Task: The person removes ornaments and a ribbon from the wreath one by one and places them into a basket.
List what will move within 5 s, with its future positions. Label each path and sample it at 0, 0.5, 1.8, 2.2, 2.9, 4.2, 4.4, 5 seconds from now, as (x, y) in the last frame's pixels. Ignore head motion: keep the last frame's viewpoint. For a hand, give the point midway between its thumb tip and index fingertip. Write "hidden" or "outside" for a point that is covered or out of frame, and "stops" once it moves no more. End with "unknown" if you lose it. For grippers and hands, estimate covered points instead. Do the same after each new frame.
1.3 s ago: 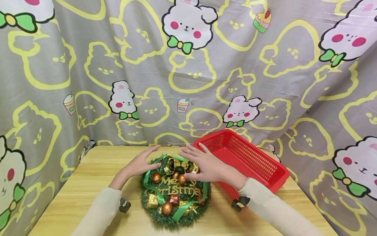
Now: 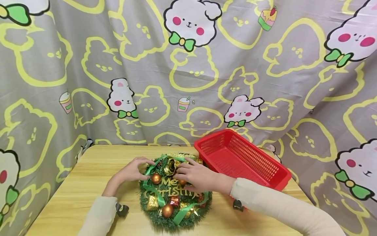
copper ball ornament: (183, 181) (183, 181) (183, 180) (183, 180) (182, 180) (195, 148) (202, 142) (219, 139)
right hand: (179, 185) (181, 184) (182, 182) (181, 182) (181, 180) (194, 150) (203, 143) (219, 140)

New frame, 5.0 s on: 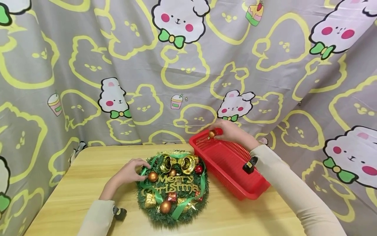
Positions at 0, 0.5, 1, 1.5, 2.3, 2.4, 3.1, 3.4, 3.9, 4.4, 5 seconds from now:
copper ball ornament: (212, 134) (215, 139) (215, 141) (214, 145) (212, 153) stops
right hand: (213, 135) (216, 140) (216, 143) (215, 147) (212, 156) (212, 156) (213, 155) (213, 154) (210, 148) (201, 142) (183, 146)

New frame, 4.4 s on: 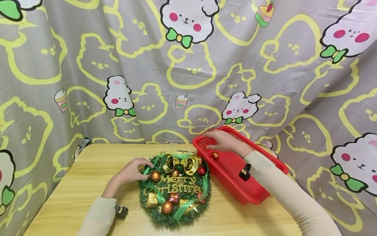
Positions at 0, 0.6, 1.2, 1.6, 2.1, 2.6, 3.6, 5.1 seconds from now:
right hand: (205, 143) (187, 147) (170, 157) (160, 166) (155, 174) (153, 175) (153, 177) (151, 179)

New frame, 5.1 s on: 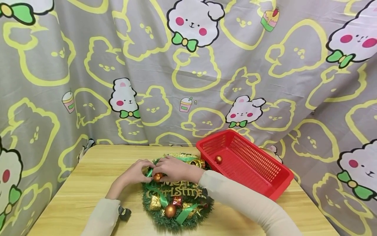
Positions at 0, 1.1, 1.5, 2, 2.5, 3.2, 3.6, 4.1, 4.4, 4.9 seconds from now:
copper ball ornament: (157, 177) (166, 168) (176, 159) (193, 150) (210, 141) (224, 140) (225, 144) (224, 150) (225, 153) (226, 156)
right hand: (155, 181) (163, 172) (174, 163) (192, 152) (209, 143) (224, 141) (225, 146) (224, 152) (224, 155) (226, 157)

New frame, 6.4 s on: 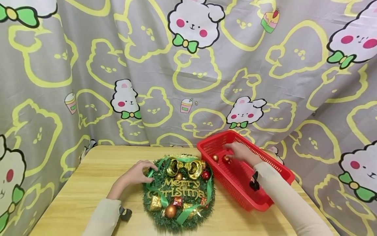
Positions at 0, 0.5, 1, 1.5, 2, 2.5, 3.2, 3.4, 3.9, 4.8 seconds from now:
copper ball ornament: (171, 211) (171, 211) (171, 211) (171, 211) (171, 211) (171, 211) (170, 211) (171, 211) (169, 211) (172, 199)
right hand: (226, 154) (220, 147) (203, 149) (179, 174) (170, 204) (168, 214) (170, 215) (169, 215) (169, 216) (170, 204)

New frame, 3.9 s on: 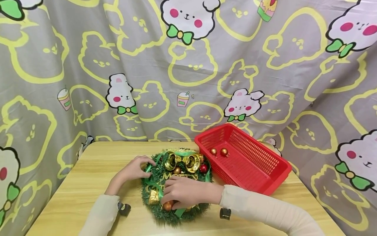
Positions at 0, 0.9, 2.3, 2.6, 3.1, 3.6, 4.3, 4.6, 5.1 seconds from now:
copper ball ornament: (168, 205) (170, 194) (186, 159) (194, 148) (208, 138) (217, 135) (223, 140) (222, 144) (220, 150)
right hand: (167, 210) (168, 199) (185, 163) (194, 151) (208, 139) (219, 135) (223, 142) (223, 146) (221, 151)

